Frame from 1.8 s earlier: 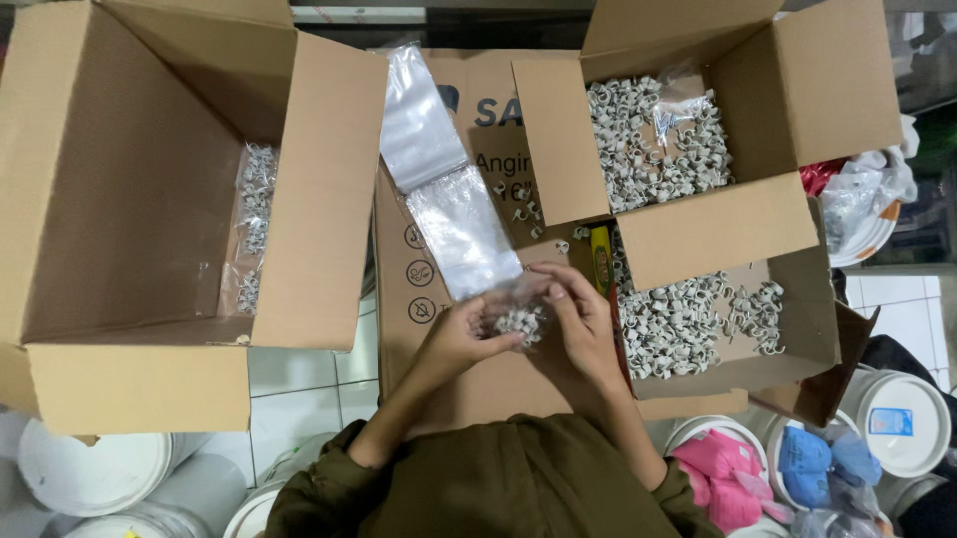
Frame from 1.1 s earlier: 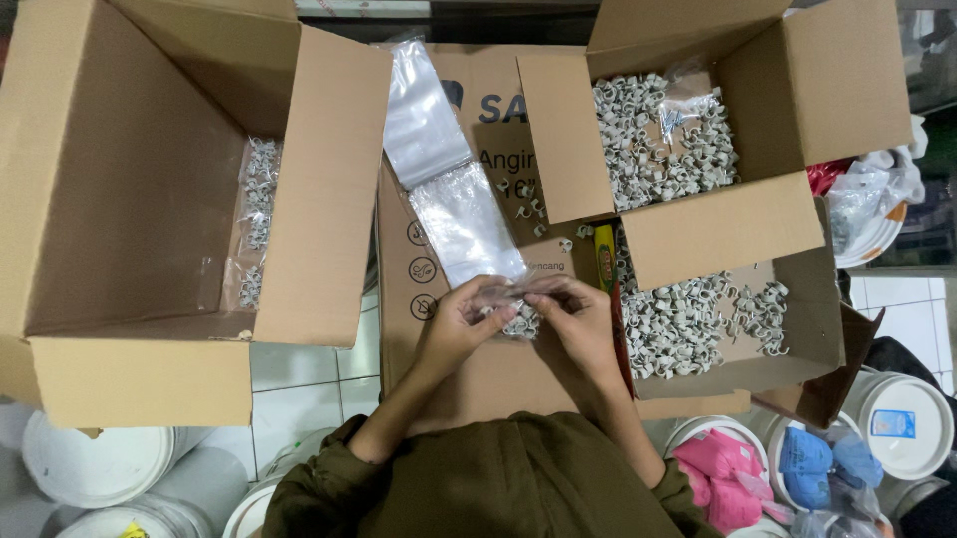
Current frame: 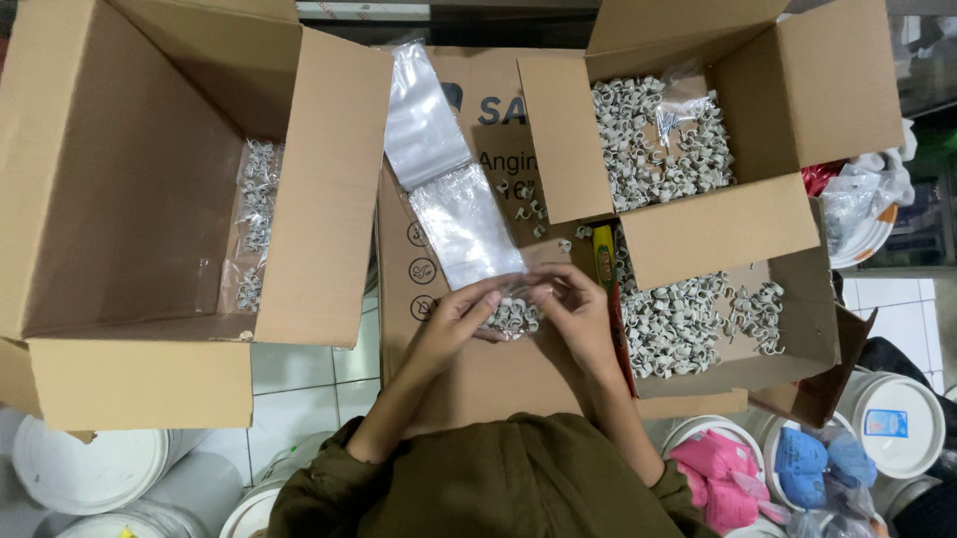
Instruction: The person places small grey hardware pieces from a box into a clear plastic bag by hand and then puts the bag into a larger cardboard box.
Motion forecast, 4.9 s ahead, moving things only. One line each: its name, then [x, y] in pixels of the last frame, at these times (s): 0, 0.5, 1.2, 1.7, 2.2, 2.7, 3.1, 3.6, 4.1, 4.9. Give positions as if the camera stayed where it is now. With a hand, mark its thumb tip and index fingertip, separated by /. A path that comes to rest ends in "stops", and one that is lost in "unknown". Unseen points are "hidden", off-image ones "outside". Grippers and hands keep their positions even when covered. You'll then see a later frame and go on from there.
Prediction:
filled clear bag of grey clips: [511, 311] [513, 306] [520, 316] [512, 309] [515, 319] [445, 445] [435, 444] [430, 306] [194, 217] hidden
large tall cardboard box: [187, 199] [187, 199] [187, 199] [187, 199] [187, 199] [187, 199] [187, 199] [178, 174] [159, 180] [86, 175]
left hand: [497, 296]/[516, 278] [500, 311]/[510, 298] [491, 304]/[498, 276] [500, 314]/[507, 285] [497, 344]/[502, 306] [388, 451]/[415, 441] [225, 463]/[253, 468] [54, 344]/[71, 330] [39, 349]/[57, 346] [14, 355]/[18, 356]
right hand: [533, 293]/[533, 276] [529, 301]/[533, 288] [542, 302]/[543, 304] [523, 312]/[520, 289] [523, 338]/[529, 304] [503, 401]/[445, 339] [412, 433]/[401, 410] [430, 317]/[435, 293] [190, 223]/[207, 199] [276, 253]/[278, 247]

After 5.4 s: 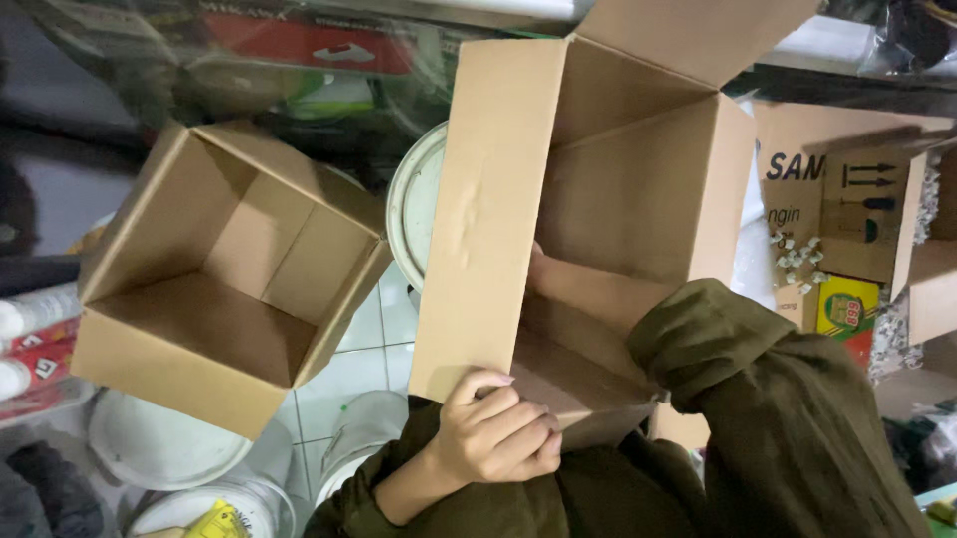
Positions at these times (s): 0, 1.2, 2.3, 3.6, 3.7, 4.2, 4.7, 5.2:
large tall cardboard box: [591, 239] [644, 210] [688, 231] stops
clear plastic bag: hidden [808, 250] [808, 250] [805, 244] [799, 242] [811, 282] [812, 333] [800, 330]
left hand: [558, 427]/[544, 423] [539, 311]/[544, 295] [776, 278]/[782, 251] [779, 277]/[789, 246] [771, 275]/[775, 251] [795, 325]/[795, 316] [798, 314]/[784, 309] [798, 310]/[783, 286]
right hand: [488, 275]/[479, 274] [793, 312]/[800, 301] [804, 300]/[816, 278] [788, 282]/[797, 271] [780, 289]/[792, 273] [742, 309]/[775, 257] [929, 351]/[828, 291] [765, 351]/[772, 283]

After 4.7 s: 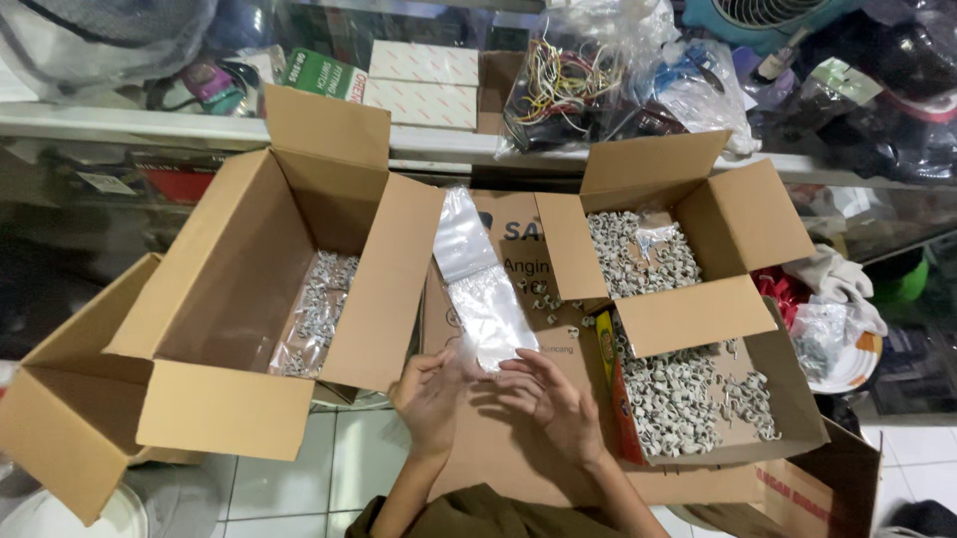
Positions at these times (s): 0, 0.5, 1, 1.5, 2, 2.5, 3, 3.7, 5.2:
clear plastic bag: [467, 377] [500, 390] [514, 394] [509, 420] [526, 403] [531, 391] [527, 414] [522, 445] [517, 413]
left hand: [455, 361]/[452, 360] [481, 366]/[457, 344] [490, 370]/[455, 321] [520, 419]/[499, 349] [541, 431]/[535, 361] [539, 414]/[535, 367] [542, 440]/[540, 386] [532, 469]/[538, 412] [519, 435]/[511, 388]
right hand: [585, 391]/[522, 354] [489, 420]/[503, 359] [549, 382]/[544, 380] [532, 423]/[525, 366] [546, 385]/[551, 373] [544, 396]/[564, 357] [545, 424]/[542, 407] [531, 498]/[525, 423] [551, 427]/[548, 408]

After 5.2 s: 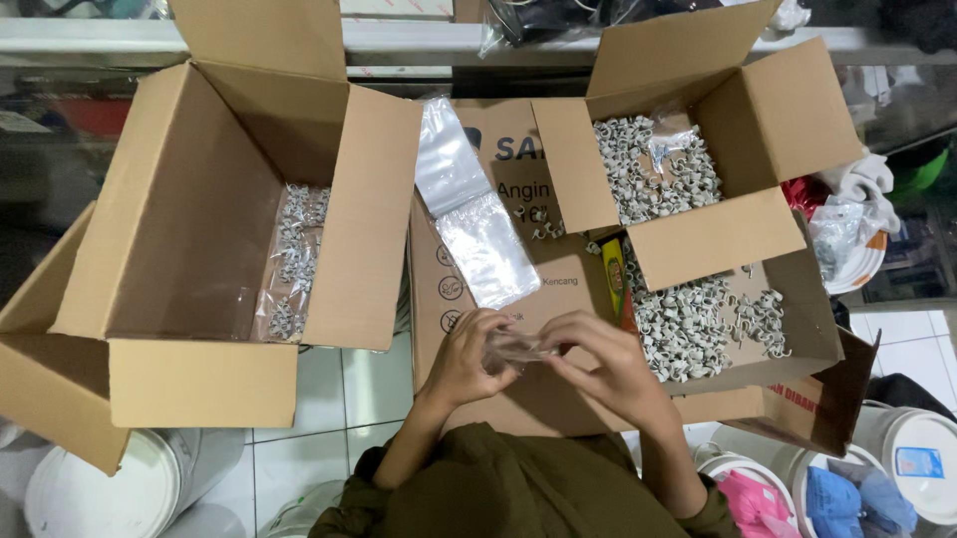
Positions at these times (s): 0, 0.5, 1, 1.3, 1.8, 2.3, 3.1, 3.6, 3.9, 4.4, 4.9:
left hand: [515, 365]/[505, 320] [515, 361]/[501, 319] [518, 363]/[507, 321] [517, 361]/[507, 319] [517, 362]/[509, 313] [512, 367]/[510, 317] [512, 366]/[494, 325] [524, 377]/[504, 322] [524, 382]/[505, 321] [516, 369]/[505, 319] [514, 367]/[504, 317]
right hand: [549, 363]/[546, 344] [568, 281]/[573, 259] [557, 265]/[574, 232] [561, 280]/[563, 261] [545, 343]/[543, 329] [532, 369]/[522, 348] [542, 262]/[542, 245] [551, 376]/[552, 357] [522, 384]/[524, 368] [548, 283]/[548, 263] [543, 260]/[547, 242]

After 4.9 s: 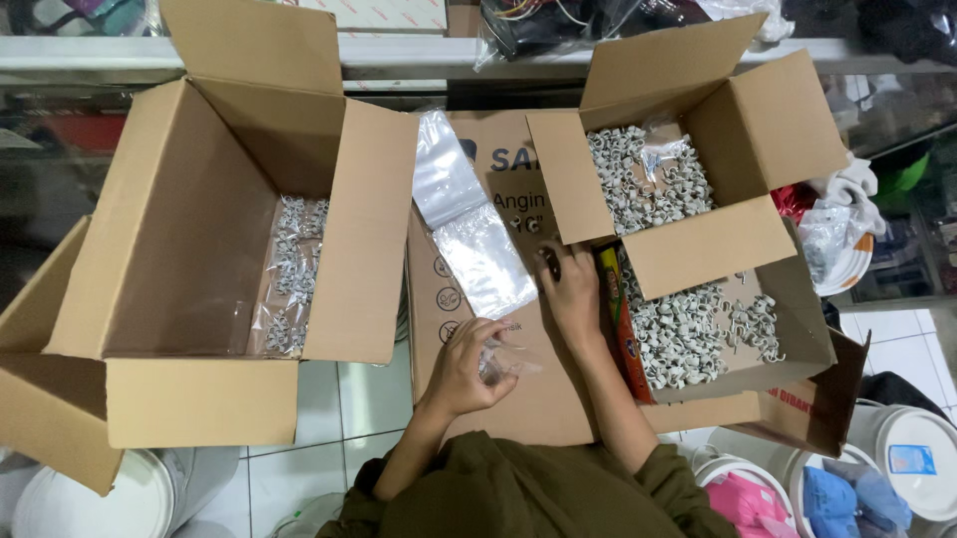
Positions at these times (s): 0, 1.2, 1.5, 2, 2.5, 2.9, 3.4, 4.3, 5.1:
handful of grey clips: hidden hidden hidden hidden hidden [618, 196] [645, 163] [568, 318] [536, 234]
right hand: [542, 264]/[546, 246] [533, 239]/[543, 207] [543, 260]/[538, 245] [534, 384]/[518, 367] [608, 196]/[618, 144] [607, 207]/[604, 174] [628, 163]/[654, 163] [563, 287]/[571, 286] [545, 286]/[565, 249]

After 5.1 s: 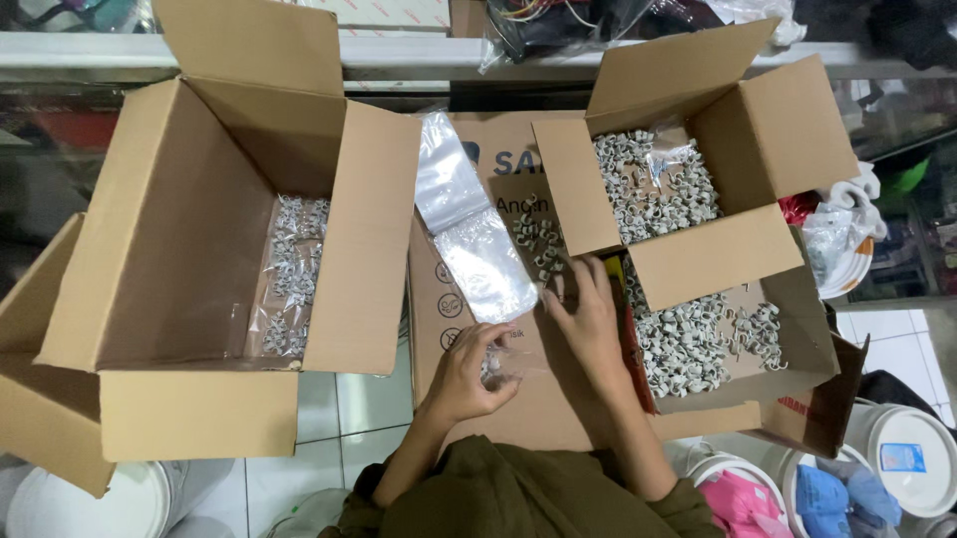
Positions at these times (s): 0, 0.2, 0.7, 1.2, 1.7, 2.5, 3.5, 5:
right hand: [546, 291]/[567, 254] [550, 300]/[561, 272] [549, 293]/[558, 282] [563, 291]/[567, 281] [574, 324]/[564, 304] [543, 368]/[539, 350] [560, 290]/[557, 278] [538, 381]/[534, 365]

